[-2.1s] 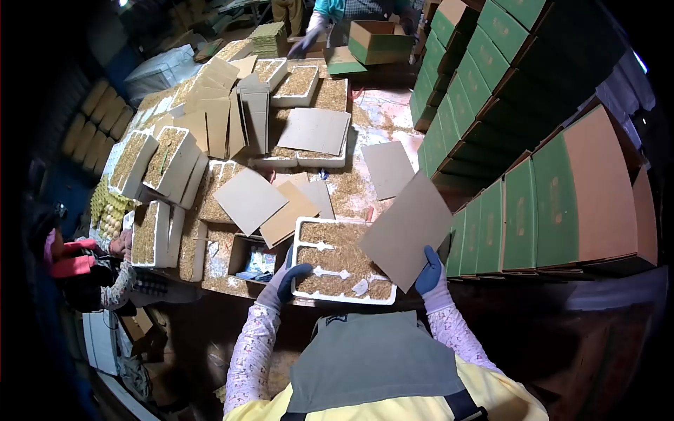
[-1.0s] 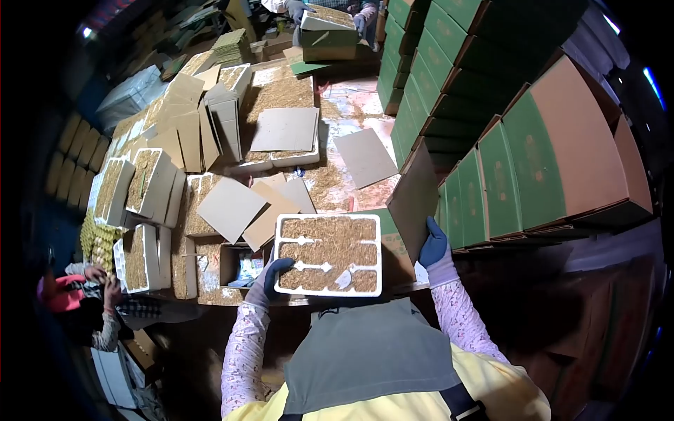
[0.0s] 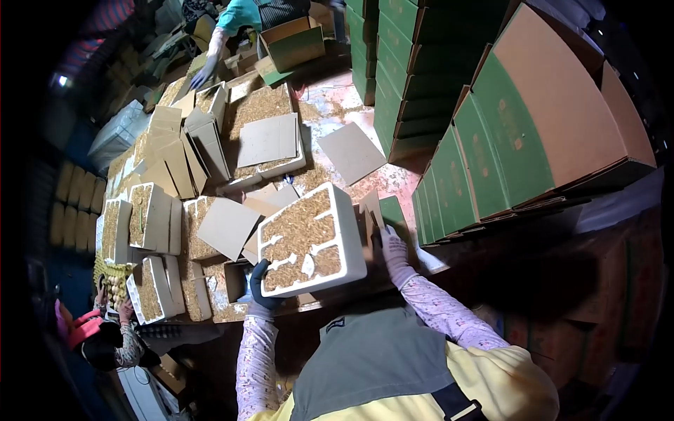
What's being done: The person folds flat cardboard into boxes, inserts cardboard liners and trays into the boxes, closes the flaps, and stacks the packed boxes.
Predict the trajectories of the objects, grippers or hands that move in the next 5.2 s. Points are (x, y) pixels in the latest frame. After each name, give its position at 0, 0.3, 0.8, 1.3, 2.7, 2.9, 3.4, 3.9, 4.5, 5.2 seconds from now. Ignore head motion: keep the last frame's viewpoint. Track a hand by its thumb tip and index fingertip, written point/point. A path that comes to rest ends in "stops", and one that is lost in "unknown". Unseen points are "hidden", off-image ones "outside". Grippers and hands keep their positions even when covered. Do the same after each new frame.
white foam tray of husks: (305, 242) (317, 246) (321, 242) (329, 250) hidden hidden hidden hidden hidden hidden
cardboard liner sheet: (372, 214) (373, 209) (372, 210) (377, 207) (336, 247) (336, 247) hidden hidden hidden hidden
green and brown cardboard box: (364, 244) (364, 244) (364, 244) (364, 244) (323, 241) (339, 244) (339, 244) (305, 230) outside (580, 90)
green and brown cardboard box: (394, 214) (394, 214) (394, 214) (394, 214) (394, 214) (394, 214) (394, 214) (394, 214) (394, 214) (365, 248)
left hand: (262, 264)/(273, 255) (287, 276)/(277, 259) (279, 247)/(283, 242) (304, 266)/(302, 266) (299, 245)/(295, 245) (309, 246)/(300, 243) (323, 239)/(304, 233) (260, 252)/(267, 243) outside (390, 231)/(374, 193)
right hand: (373, 239)/(376, 229) (377, 235)/(379, 226) (377, 241)/(377, 228) (378, 238)/(383, 224) (374, 214)/(369, 199) (372, 239)/(388, 226) (362, 242)/(388, 228) (403, 230)/(396, 217) (615, 157)/(626, 144) (537, 265)/(558, 235)

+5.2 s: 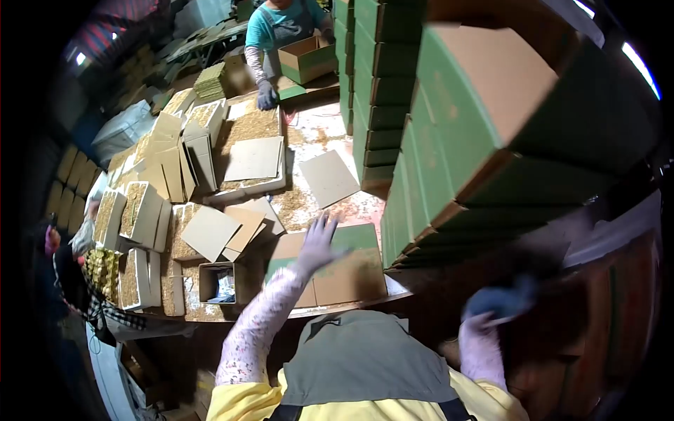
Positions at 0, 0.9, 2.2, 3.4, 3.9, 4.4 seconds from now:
green and brown cardboard box: (329, 267) (281, 257) (312, 256) (310, 259) (306, 256) (322, 269)
white foam tray of husks: (183, 228) (183, 228) (183, 228) (183, 233) (177, 228) (249, 221)
grey cardboard liner sheet: (210, 233) (210, 233) (210, 233) (210, 233) (195, 224) hidden
left hand: (347, 251)/(334, 215) (263, 287)/(265, 276) (307, 259)/(290, 215) (179, 235)/(177, 246) (173, 238)/(169, 249) (208, 246)/(213, 235)
right hand: (476, 286)/(502, 258) (367, 235)/(351, 237) (349, 260)/(367, 245) (344, 250)/(353, 233) (333, 242)/(344, 228) (349, 242)/(353, 234)

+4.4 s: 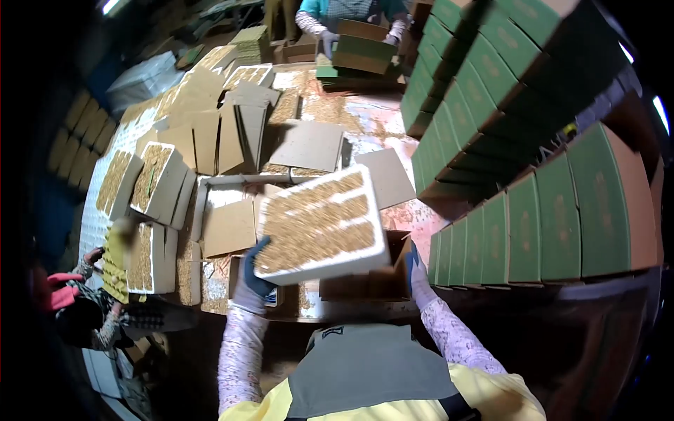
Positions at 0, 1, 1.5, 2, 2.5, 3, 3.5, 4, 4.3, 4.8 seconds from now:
green and brown cardboard box: (371, 276) (368, 275) (368, 275) (368, 275) (370, 273) (362, 222) hidden hidden hidden hidden
white foam tray of husks: (319, 224) (347, 278) (347, 278) hidden hidden hidden hidden hidden hidden hidden
brown cardboard liner sheet: (231, 227) (231, 227) (222, 226) (354, 260) (374, 270) hidden hidden hidden hidden hidden
stack of green boxes: (523, 234) (523, 234) (523, 234) (523, 234) (523, 234) (523, 234) (523, 234) (523, 234) (523, 234) (542, 241)
left hand: (267, 250)/(271, 236) (279, 282)/(267, 272) (248, 275)/(242, 273) (321, 261)/(307, 236) (349, 266)/(333, 250) (309, 248)/(317, 235) unknown
right hand: (409, 254)/(410, 246) (253, 237)/(239, 215) (250, 222)/(236, 213) (387, 303)/(375, 291) (412, 265)/(415, 261) (499, 290)/(480, 269) (662, 248)/(664, 233) (654, 246)/(663, 233) (652, 250)/(661, 239) (498, 267)/(495, 260)

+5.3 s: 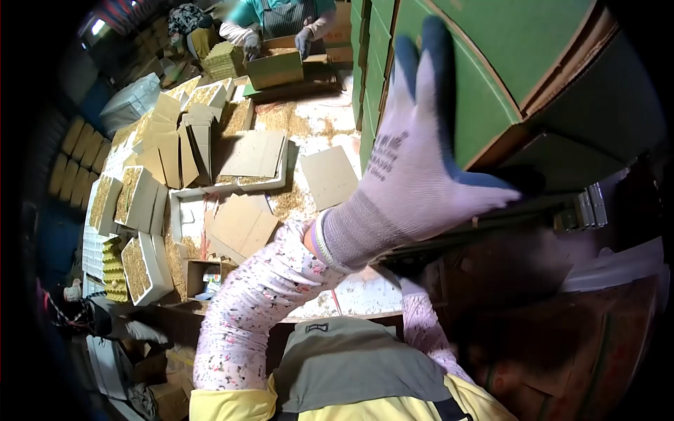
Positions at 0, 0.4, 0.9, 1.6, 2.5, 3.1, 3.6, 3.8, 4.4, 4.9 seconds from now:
stack of green boxes: (495, 137) (473, 171) (437, 169) stops
bundle of flattened boxes: hidden hidden hidden outside outside outside outside outside outside (307, 361)
pink plastic strap: hidden hidden hidden hidden outside outside outside outside outside (318, 407)
white plastic strap: hidden hidden hidden hidden outside outside outside outside outside (260, 369)
left hand: (492, 179)/(432, 18) (439, 122)/(410, 75) (306, 316)/(301, 313) (250, 399)/(259, 401) outside outside outside outside outside/(275, 417) (232, 332)/(252, 338)
right hand: (422, 271)/(411, 269) (420, 234)/(406, 232) (368, 302)/(376, 286) (267, 286)/(277, 284) (211, 417)/(213, 414) outside outside outside outside (352, 411)/(353, 403)

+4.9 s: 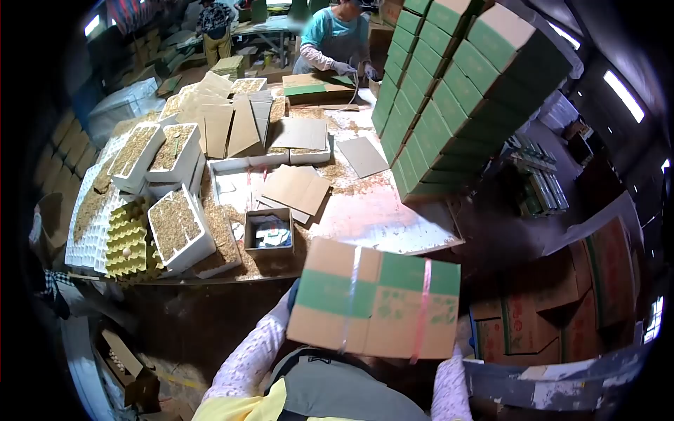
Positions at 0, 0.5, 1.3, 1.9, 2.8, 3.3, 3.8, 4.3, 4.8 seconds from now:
bundle of flattened boxes: (375, 301) (374, 208) (341, 193) (285, 189) stops
pink plastic strap: (423, 307) (409, 209) (375, 208) (337, 156) hidden hidden hidden hidden hidden
white plastic strap: (351, 297) (354, 211) (316, 190) (320, 165) hidden hidden hidden hidden hidden
green and brown cardboard box: hidden hidden hidden hidden (352, 203) (356, 177) (351, 172) (342, 173) (338, 182)
left hand: (305, 274)/(324, 280) (325, 235)/(314, 224) (316, 245)/(319, 217) (309, 244)/(308, 215) (318, 221)/(322, 200) (327, 162)/(315, 161) (350, 153)/(351, 115) (347, 218)/(348, 216) (196, 239)/(186, 246)
right hand: (445, 311)/(441, 307) (420, 216)/(416, 217) (362, 177)/(372, 172) (339, 135)/(337, 141) (426, 295)/(435, 291) (402, 144)/(411, 144) (398, 192)/(392, 169) (377, 195)/(377, 183) (385, 168)/(390, 163)

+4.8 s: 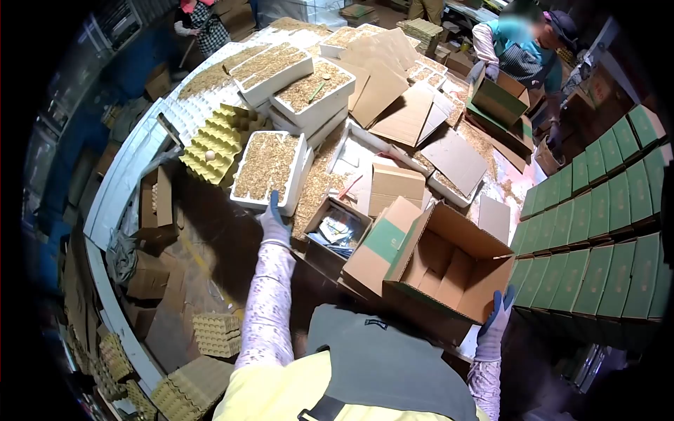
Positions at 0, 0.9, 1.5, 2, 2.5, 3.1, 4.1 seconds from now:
green and brown cardboard box: (451, 263) (431, 296) (439, 303) (452, 266) (452, 266) (452, 266) (479, 264)
white foam tray of husks: (268, 168) (487, 248) (465, 256) (450, 265) (440, 264) stops
grey cardboard liner sheet: (494, 219) (494, 219) (494, 219) (494, 219) (488, 219) (484, 225) (481, 268)
left hand: (280, 200)/(267, 197) (446, 239)/(454, 228) (454, 247)/(446, 233) (434, 257)/(426, 248) (345, 222)/(337, 215) (344, 227)/(332, 224) (420, 222)/(418, 211)
right hand: (499, 293)/(507, 284) (506, 293)/(498, 281) (504, 293)/(498, 281) (496, 238)/(506, 238) (481, 236)/(495, 230) (476, 234)/(487, 226) (463, 295)/(468, 269)

